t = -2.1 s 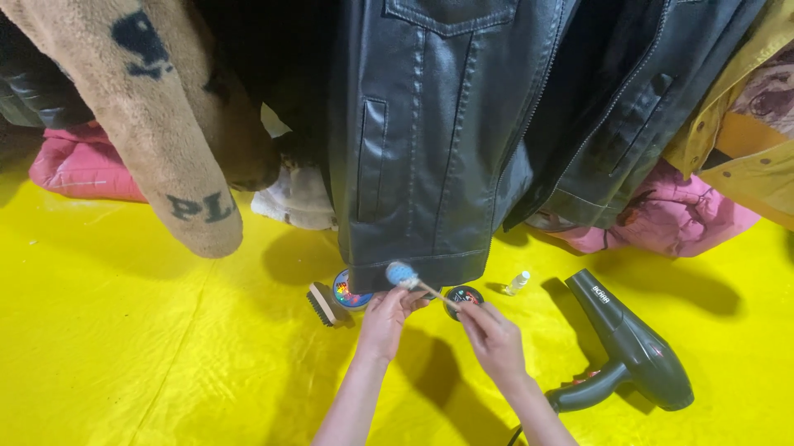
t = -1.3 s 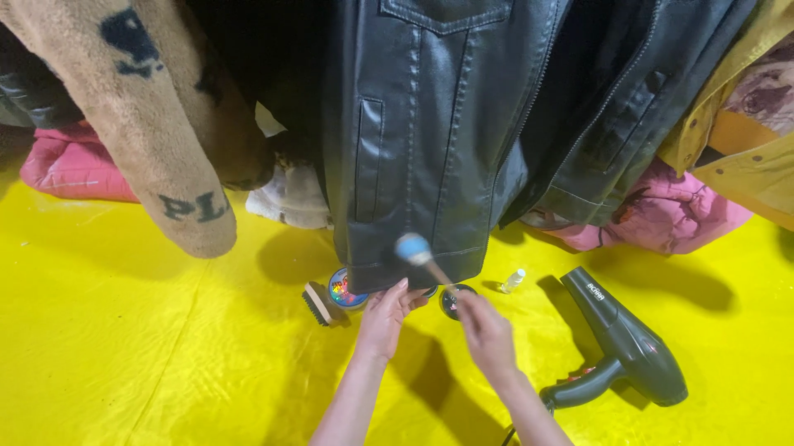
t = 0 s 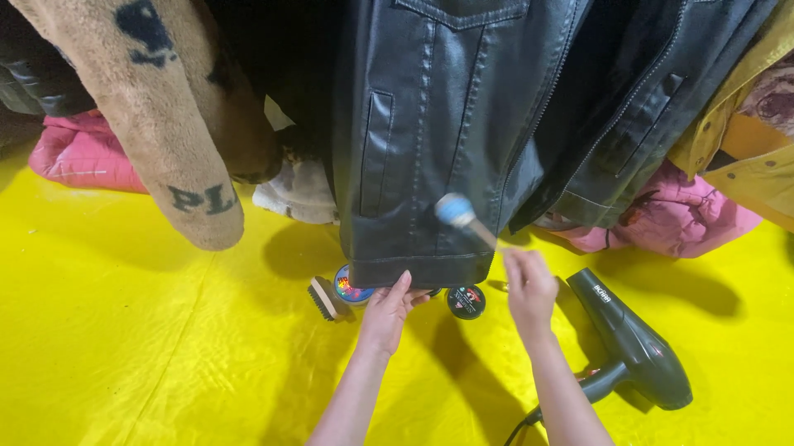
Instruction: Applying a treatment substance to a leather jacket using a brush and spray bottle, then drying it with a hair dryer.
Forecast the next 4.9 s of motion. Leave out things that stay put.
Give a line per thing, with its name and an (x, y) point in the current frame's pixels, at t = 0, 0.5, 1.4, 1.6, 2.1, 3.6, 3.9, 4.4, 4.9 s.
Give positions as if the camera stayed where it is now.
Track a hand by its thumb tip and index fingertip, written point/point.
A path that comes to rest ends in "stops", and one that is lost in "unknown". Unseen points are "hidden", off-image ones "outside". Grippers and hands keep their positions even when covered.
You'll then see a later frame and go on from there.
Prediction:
wooden-handled brush with blue head: (479, 230) (501, 202) (422, 200) (455, 175) (478, 261) (440, 266) (485, 261) (453, 247) (440, 229)
left hand: (406, 270)/(417, 265) (407, 270)/(417, 262) (410, 278)/(417, 266) (408, 279)/(414, 266) (409, 276)/(418, 271) (348, 285)/(412, 264) (406, 270)/(414, 256) (419, 271)/(423, 259) (420, 277)/(421, 261)
right hand: (505, 259)/(501, 256) (520, 238)/(514, 231) (466, 225)/(460, 218) (478, 215)/(472, 206) (485, 304)/(482, 290) (459, 303)/(459, 294) (484, 297)/(480, 291) (479, 269)/(477, 266) (471, 248)/(470, 245)

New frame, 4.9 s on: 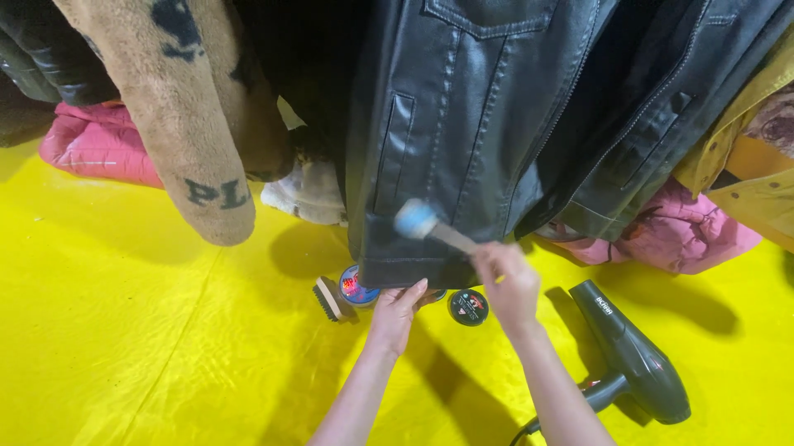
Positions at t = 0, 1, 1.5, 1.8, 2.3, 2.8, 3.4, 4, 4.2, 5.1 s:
wooden-handled brush with blue head: (449, 235) (516, 222) (436, 243) (413, 250) (482, 256) (480, 312) (493, 320) (486, 297) (506, 295) (522, 297)
left hand: (427, 282)/(427, 266) (423, 283)/(426, 274) (422, 284)/(425, 276) (422, 283)/(425, 273) (426, 284)/(431, 283) (420, 279)/(423, 280) (415, 281)/(421, 279) (417, 284)/(420, 275) stops
right hand: (479, 255)/(478, 253) (525, 253)/(525, 246) (477, 255)/(476, 252) (460, 251)/(459, 250) (497, 291)/(496, 279) (508, 339)/(504, 327) (520, 346)/(517, 335) (501, 325)/(501, 313) (505, 326)/(505, 318) (499, 323)/(490, 320)

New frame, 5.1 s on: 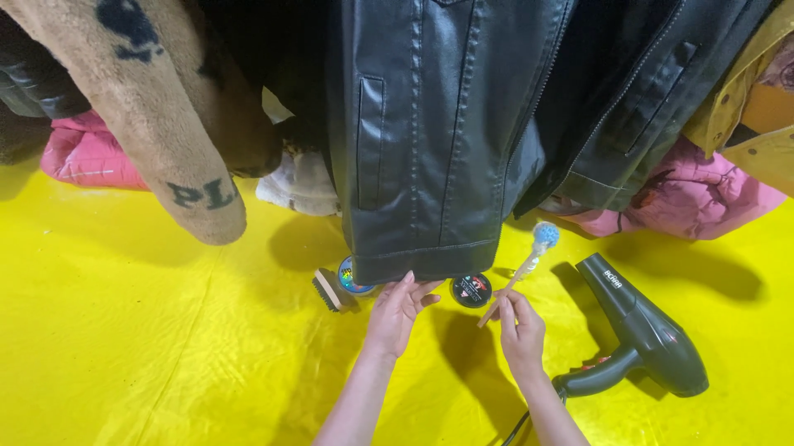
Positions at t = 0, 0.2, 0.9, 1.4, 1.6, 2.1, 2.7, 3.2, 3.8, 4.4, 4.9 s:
wooden-handled brush with blue head: (519, 274) (504, 282) (439, 249) (419, 222) (439, 182) (443, 252) (462, 241) (496, 248) (458, 344) stops
small clear spray bottle: (530, 264) (530, 264) (530, 264) (530, 264) (530, 264) (530, 264) (530, 264) (530, 264) (530, 264) (531, 244) (415, 215)
left hand: (412, 269)/(418, 254) (415, 270)/(419, 255) (412, 274)/(422, 277) (410, 273)/(422, 258) (409, 273)/(422, 260) (403, 271)/(415, 258) (393, 269)/(409, 258) (392, 268)/(409, 258) (398, 270)/(411, 260) (399, 271)/(414, 262) (403, 272)/(417, 273)
right hand: (501, 301)/(492, 298) (490, 308)/(485, 301) (472, 275)/(466, 268) (463, 237)/(460, 232) (467, 214)/(463, 210) (487, 259)/(482, 256) (504, 247)/(502, 243) (531, 262)/(526, 260) (525, 288)/(544, 271) (524, 243)/(533, 215) (418, 220)/(410, 201)

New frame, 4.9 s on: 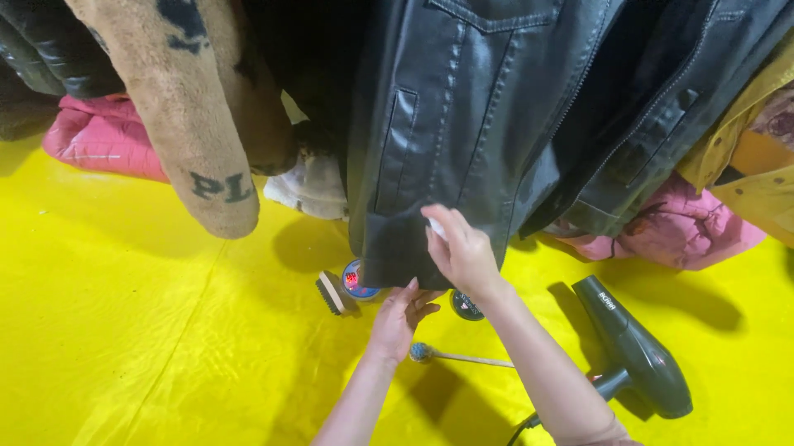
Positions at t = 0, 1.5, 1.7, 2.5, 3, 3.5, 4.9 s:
wooden-handled brush with blue head: (459, 358) (506, 288) (492, 219) (433, 244) (417, 256) (494, 273) (498, 259)
small clear spray bottle: (437, 228) (530, 285) stops
left hand: (411, 283)/(424, 285) (407, 278)/(415, 268) (404, 281)/(417, 274) (407, 283)/(420, 275) (408, 282)/(421, 274) (399, 275)/(406, 274) (398, 276)/(417, 267)
right hand: (432, 233)/(427, 214) (527, 308)/(520, 301) (519, 248)/(517, 237) (474, 255)/(472, 254) (459, 267)/(456, 265) (512, 298)/(508, 293) (521, 282)/(516, 278)

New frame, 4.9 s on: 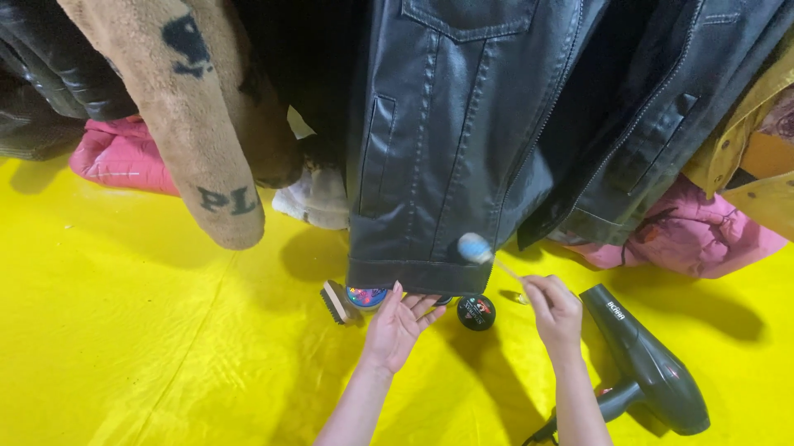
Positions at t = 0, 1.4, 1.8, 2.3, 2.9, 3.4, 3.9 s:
wooden-handled brush with blue head: (500, 265) (478, 248) (449, 283) (490, 273) (488, 284) (478, 275) (408, 299)
left hand: (399, 283)/(418, 273) (403, 283)/(422, 274) (405, 287)/(421, 278) (399, 282)/(416, 272) (396, 282)/(414, 278) (417, 293)/(424, 279) (430, 302)/(440, 290)
right hand: (524, 287)/(519, 283) (508, 283)/(503, 270) (495, 296)/(488, 285) (525, 289)/(520, 280) (522, 293)/(518, 285) (512, 290)/(509, 283) (455, 311)/(452, 301)

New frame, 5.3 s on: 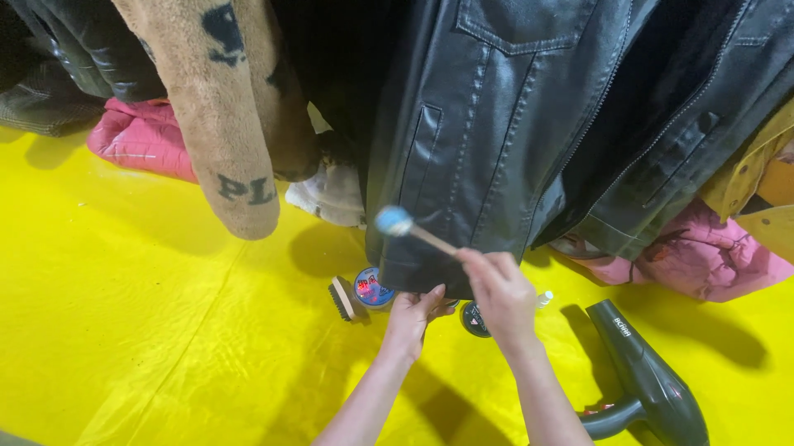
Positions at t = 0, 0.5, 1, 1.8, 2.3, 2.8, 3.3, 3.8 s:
wooden-handled brush with blue head: (429, 238) (485, 213) (518, 230) (499, 227) (496, 240) (548, 233) (527, 270) (490, 363)
left hand: (442, 291)/(439, 276) (436, 291)/(435, 274) (439, 289)/(439, 278) (438, 289)/(440, 280) (435, 290)/(436, 280) (430, 291)/(432, 284) (429, 289)/(434, 280) (421, 287)/(428, 279)
right hand: (472, 262)/(465, 252) (501, 253)/(495, 239) (531, 271)/(525, 256) (528, 263)/(521, 250) (541, 263)/(533, 252) (566, 270)/(562, 256) (550, 301)/(545, 291) (525, 375)/(518, 365)

